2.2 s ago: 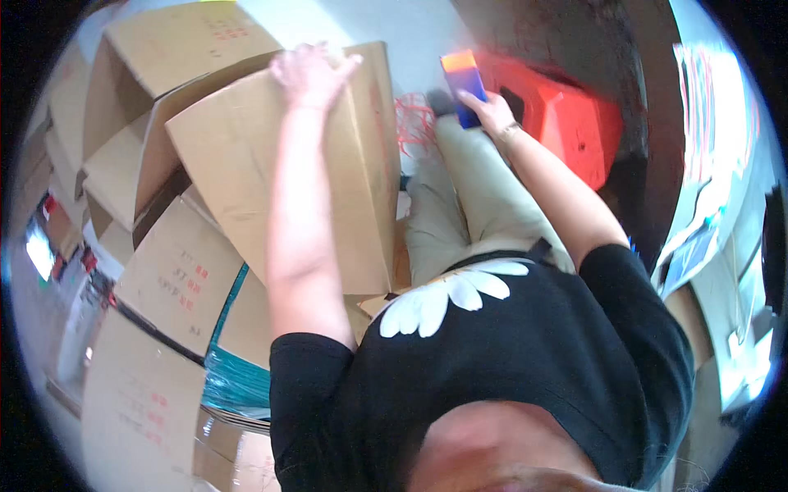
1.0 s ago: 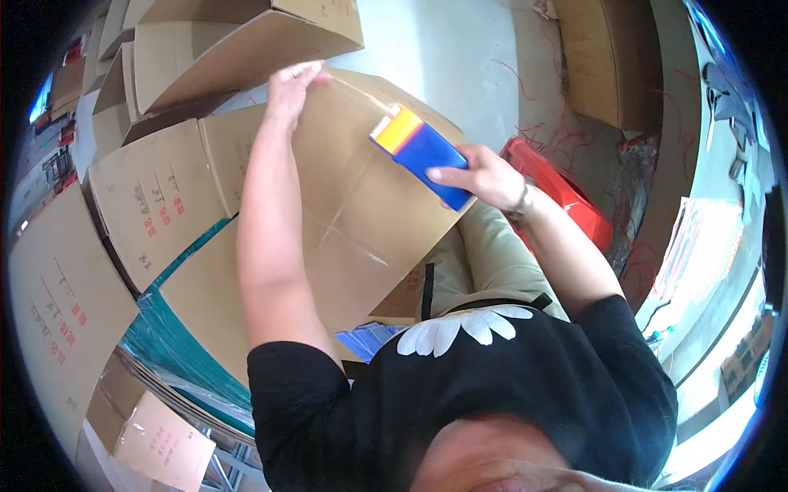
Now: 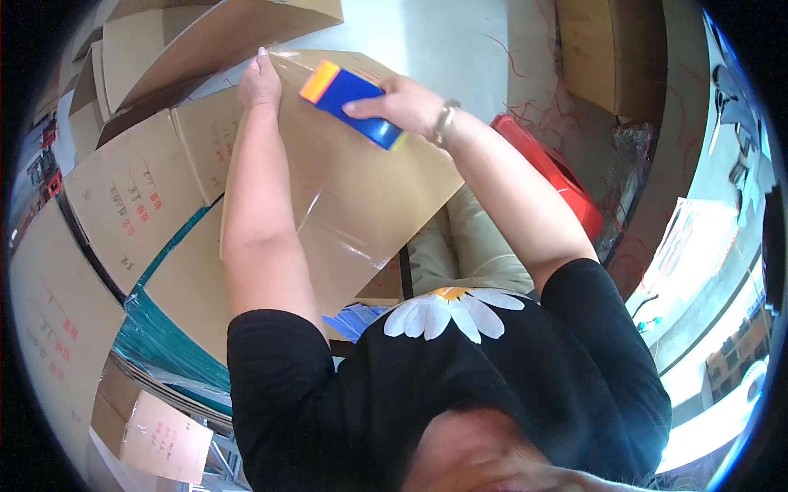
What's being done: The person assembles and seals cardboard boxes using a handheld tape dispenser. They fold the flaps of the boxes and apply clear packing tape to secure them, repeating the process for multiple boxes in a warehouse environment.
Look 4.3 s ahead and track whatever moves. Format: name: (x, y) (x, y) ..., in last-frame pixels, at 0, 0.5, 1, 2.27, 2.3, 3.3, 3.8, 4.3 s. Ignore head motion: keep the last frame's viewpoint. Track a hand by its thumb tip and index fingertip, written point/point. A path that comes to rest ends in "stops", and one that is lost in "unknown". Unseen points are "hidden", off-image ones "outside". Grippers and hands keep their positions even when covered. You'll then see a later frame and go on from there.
blue and orange tape dispenser: (350, 102) (498, 199) (501, 215) (493, 167) (488, 174) (511, 78) (446, 139) (295, 293)
brown cardboard box with red print: (339, 184) (344, 177) (342, 166) (330, 168) (332, 169) (315, 164) (314, 166) (296, 185)
left hand: (262, 50)/(266, 59) (259, 52)/(263, 59) (255, 49)/(258, 57) (280, 50)/(276, 49) (277, 50)/(273, 48) (299, 269)/(299, 263) (348, 214)/(347, 204) (265, 271)/(282, 268)
right hand: (347, 114)/(365, 124) (507, 223)/(503, 216) (506, 229)/(505, 228) (471, 159)/(470, 164) (474, 166)/(471, 169) (485, 90)/(493, 98) (428, 164)/(439, 144) (303, 316)/(311, 302)

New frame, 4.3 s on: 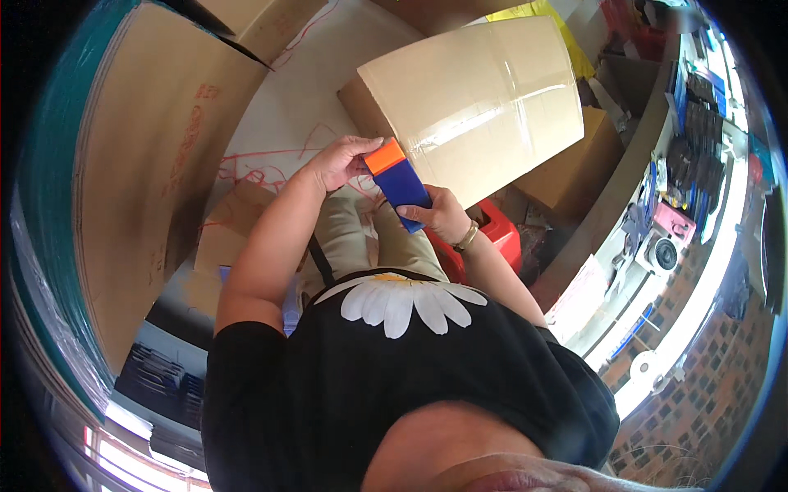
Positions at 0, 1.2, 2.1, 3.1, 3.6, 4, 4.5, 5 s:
blue and orange tape dispenser: (398, 181) (403, 155) (451, 257) (440, 237) (464, 223) (485, 211) (494, 202) (519, 132)
brown cardboard box with red print: (474, 113) (474, 113) (446, 149) (436, 143) (459, 139) (479, 127) (469, 111) (507, 91)
left hand: (377, 135)/(389, 148) (349, 66)/(340, 59) (381, 48)/(365, 39) (370, 41)/(353, 45) (334, 55)/(330, 57) (387, 137)/(387, 128) (426, 187)/(442, 193) (446, 157)/(458, 151)
right hand: (400, 210)/(401, 202) (402, 163)/(405, 175) (452, 274)/(453, 271) (440, 233)/(430, 244) (447, 197)/(437, 187) (464, 187)/(452, 178) (494, 198)/(482, 205) (505, 150)/(517, 140)

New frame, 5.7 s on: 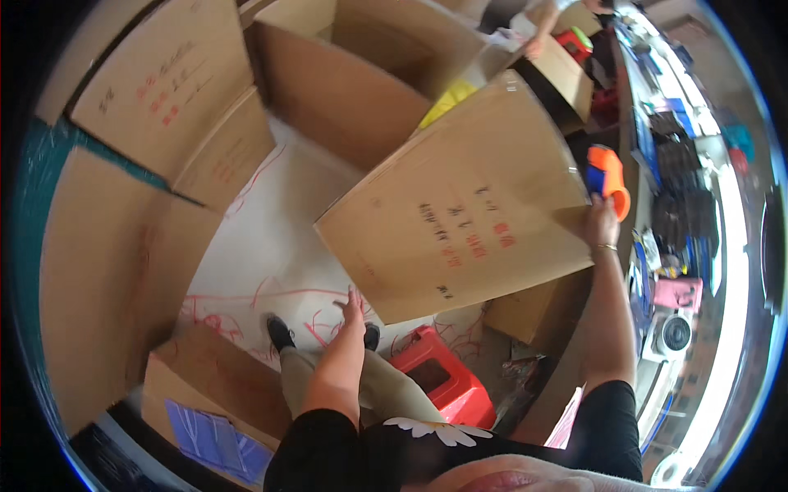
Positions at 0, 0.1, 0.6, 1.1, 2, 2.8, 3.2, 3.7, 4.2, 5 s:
blue and orange tape dispenser: (605, 178) (608, 173) (608, 202) (567, 180) (484, 338) (477, 358) (470, 345) (424, 344) (408, 332) (366, 330)
brown cardboard box with red print: (462, 207) (461, 204) (439, 249) (371, 211) (268, 232) (298, 162) stops
brown cardboard box with red oval logo: (117, 271) (117, 271) (117, 271) (117, 271) (117, 271) (117, 271) (117, 271) (117, 271) (117, 271) (108, 303)
left hand: (354, 284)/(345, 295) (357, 280)/(348, 291) (311, 322)/(317, 314) (245, 381)/(248, 361) (264, 262)/(262, 239) (307, 323)/(305, 310) (281, 325)/(275, 311) (257, 329)/(249, 315) (148, 308)/(130, 296) (91, 285)/(69, 266)
right hand: (595, 195)/(601, 201) (593, 193)/(604, 191) (601, 214)/(596, 227) (562, 196)/(557, 207) (476, 350)/(478, 350) (473, 361)/(470, 361) (464, 350)/(466, 350) (416, 357)/(425, 353) (404, 365)/(418, 356) (342, 345)/(362, 333)

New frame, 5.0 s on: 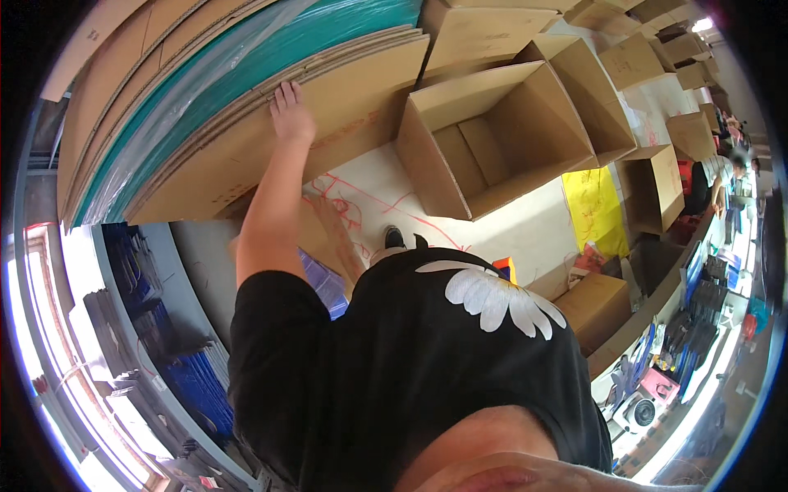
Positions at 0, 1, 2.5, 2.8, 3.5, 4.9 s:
blue and orange tape dispenser: (505, 269) (493, 259) (616, 302) (636, 345) (659, 419) (601, 300)
brown cardboard box with red oval logo: (277, 138) (323, 138) hidden (631, 360) (615, 378) (538, 284)
left hand: (305, 113)/(293, 82) (308, 145)/(304, 133) unknown
right hand: (487, 271)/(496, 271) (483, 250)/(489, 264) (608, 301)/(600, 301) (625, 330)/(619, 329) (658, 417)/(654, 421) (585, 326)/(601, 308)

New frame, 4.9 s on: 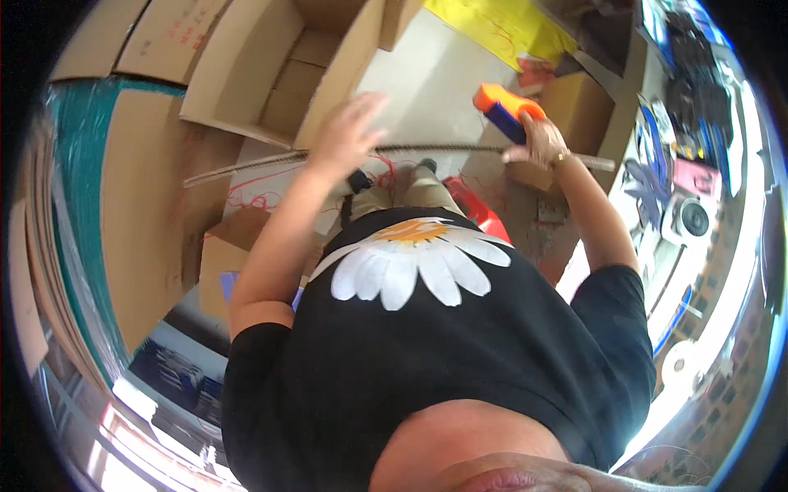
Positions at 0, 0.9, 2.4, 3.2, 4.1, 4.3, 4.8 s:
blue and orange tape dispenser: (507, 112) (526, 58) hidden (624, 150) (542, 197) (555, 208) (571, 223)
brown cardboard box with red print: (281, 68) (267, 87) (227, 37) stops
brown cardboard box with red oval logo: (400, 153) (423, 122) (603, 46) (550, 84) (511, 132) (518, 138) (538, 112)
left hand: (374, 129)/(373, 96) (233, 185)/(234, 187) (591, 91)/(621, 21) (607, 129)/(585, 79) (550, 134)/(533, 89) (538, 129)/(535, 90) (510, 79)/(530, 49)
right hand: (504, 159)/(522, 121) (555, 89)/(544, 70) unknown

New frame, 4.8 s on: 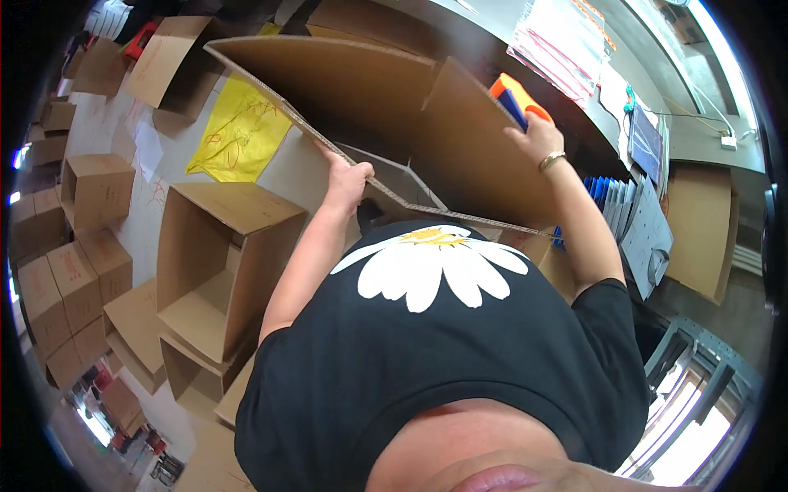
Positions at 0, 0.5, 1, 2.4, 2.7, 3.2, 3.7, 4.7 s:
blue and orange tape dispenser: (518, 103) (526, 109) (531, 102) (480, 71) (484, 67) (416, 46) outside (402, 54)
brown cardboard box with red oval logo: (400, 135) (349, 110) (350, 110) (346, 83) (366, 55) (328, 66) (326, 56) (321, 69)
left hand: (369, 170)/(322, 136) (251, 163)/(222, 132) (241, 149)/(218, 109) (335, 98)/(310, 92) (441, 122)/(429, 84) (349, 137)/(348, 129) (326, 53)/(301, 21) (287, 98)/(263, 82)
right hand: (508, 130)/(525, 126) (502, 121)/(520, 127) (501, 113)/(523, 119) (447, 74)/(462, 81) (450, 75)/(471, 76) (399, 63)/(421, 49) outside (395, 67)/(406, 63)

